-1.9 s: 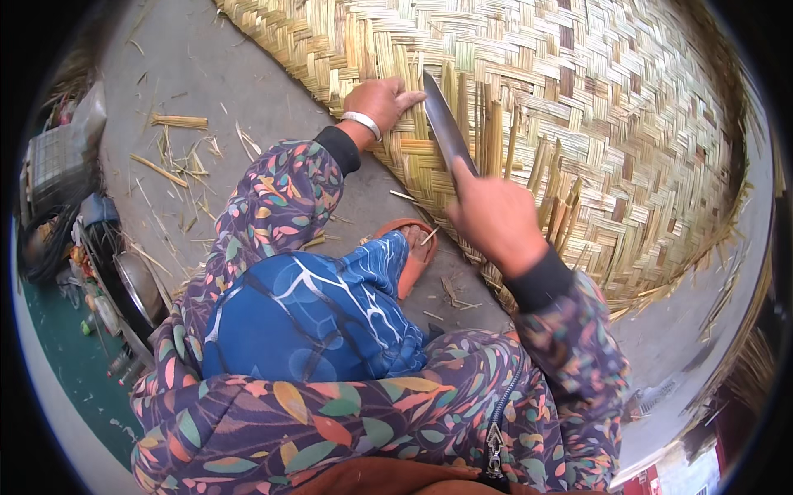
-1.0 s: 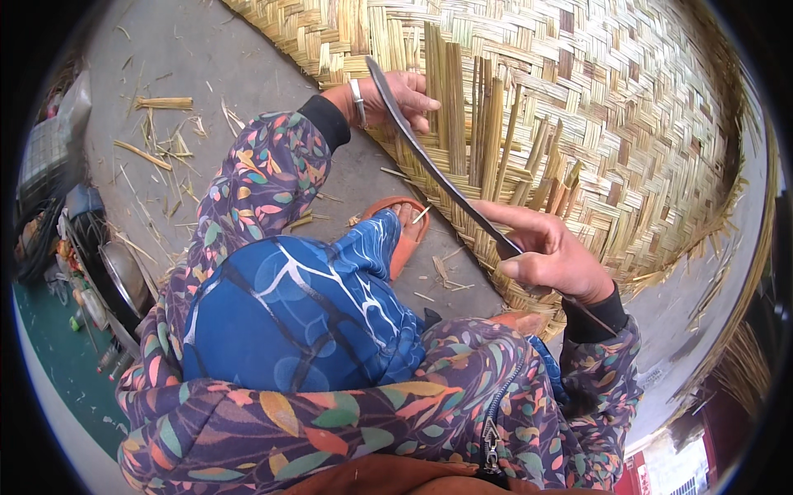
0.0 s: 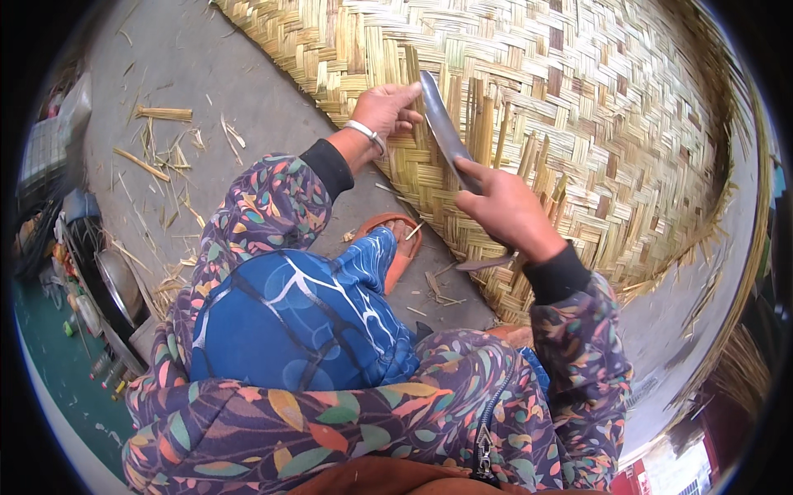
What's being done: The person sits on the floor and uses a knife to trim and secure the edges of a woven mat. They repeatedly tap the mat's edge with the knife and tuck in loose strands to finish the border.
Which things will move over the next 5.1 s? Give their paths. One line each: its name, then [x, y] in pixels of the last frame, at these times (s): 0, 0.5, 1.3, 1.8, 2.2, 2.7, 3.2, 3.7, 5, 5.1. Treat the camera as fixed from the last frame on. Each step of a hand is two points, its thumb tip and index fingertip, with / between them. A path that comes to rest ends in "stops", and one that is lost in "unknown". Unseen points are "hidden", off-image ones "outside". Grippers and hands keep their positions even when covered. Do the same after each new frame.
long curved metal knife: [458, 157] [450, 148] [493, 206] [462, 196] [470, 169] [458, 152] [462, 157] [529, 211] [464, 163] [465, 163]
left hand: [420, 86]/[418, 95] [430, 90]/[423, 99] [432, 89]/[415, 85] [438, 109]/[429, 119] [435, 102]/[430, 111] [439, 109]/[430, 119] [446, 124]/[414, 119] [452, 112]/[450, 114] [452, 123]/[440, 132] [455, 125]/[439, 135]
right hand: [466, 198]/[468, 168] [449, 189]/[454, 154] [525, 282]/[509, 231] [488, 244]/[466, 201] [484, 212]/[479, 182] [454, 188]/[460, 154] [463, 203]/[466, 167] [547, 274]/[533, 221] [462, 203]/[467, 166] [463, 203]/[467, 166]

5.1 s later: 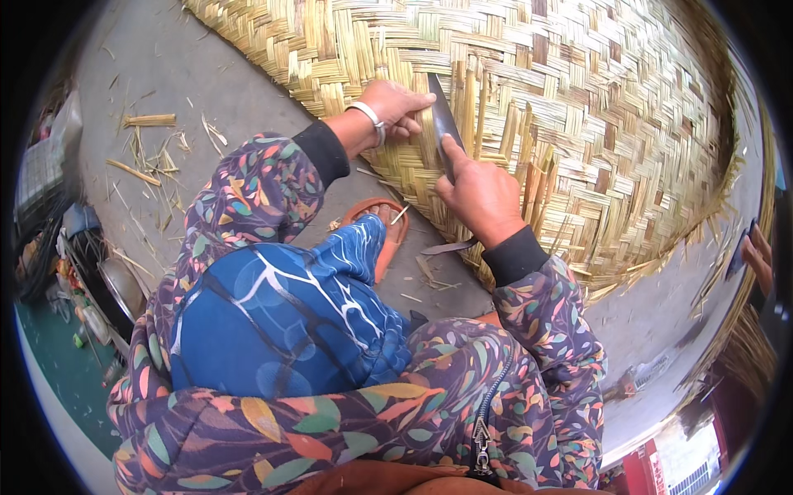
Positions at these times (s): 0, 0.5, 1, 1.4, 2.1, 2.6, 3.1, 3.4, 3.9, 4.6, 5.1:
long curved metal knife: [449, 140] [514, 208] [481, 196] [486, 180] [462, 150] [517, 224] [535, 217] [507, 205] [483, 182] [476, 163] [517, 236]
left hand: [435, 101]/[419, 113] [437, 113]/[410, 103] [448, 112]/[445, 124] [443, 114]/[434, 126] [451, 111]/[439, 121] [447, 127]/[415, 126] [494, 139]/[492, 132] [469, 156]/[462, 158] [461, 134]/[455, 143] [470, 140]/[454, 151] [465, 156]/[432, 149]
right hand: [448, 182]/[452, 143] [543, 274]/[533, 226] [511, 260]/[493, 206] [499, 227]/[494, 191] [460, 194]/[465, 155] [533, 280]/[531, 235] [547, 283]/[540, 230] [517, 263]/[511, 219] [485, 232]/[489, 190] [473, 208]/[478, 167] [529, 294]/[531, 250]

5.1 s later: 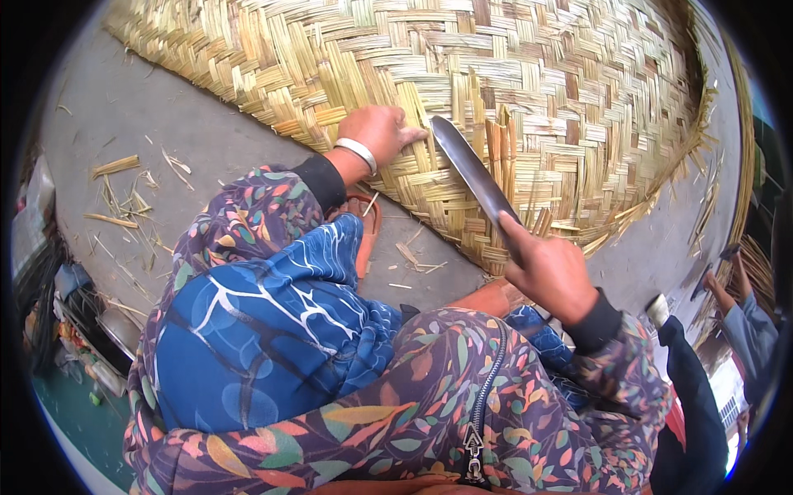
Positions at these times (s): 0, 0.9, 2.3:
long curved metal knife: [493, 203] [503, 210] [459, 169]
left hand: [425, 132]/[391, 132] [442, 136]/[430, 147] [437, 135]/[430, 148]
right hand: [517, 260]/[510, 215] [527, 270]/[517, 220] [468, 220]/[468, 177]

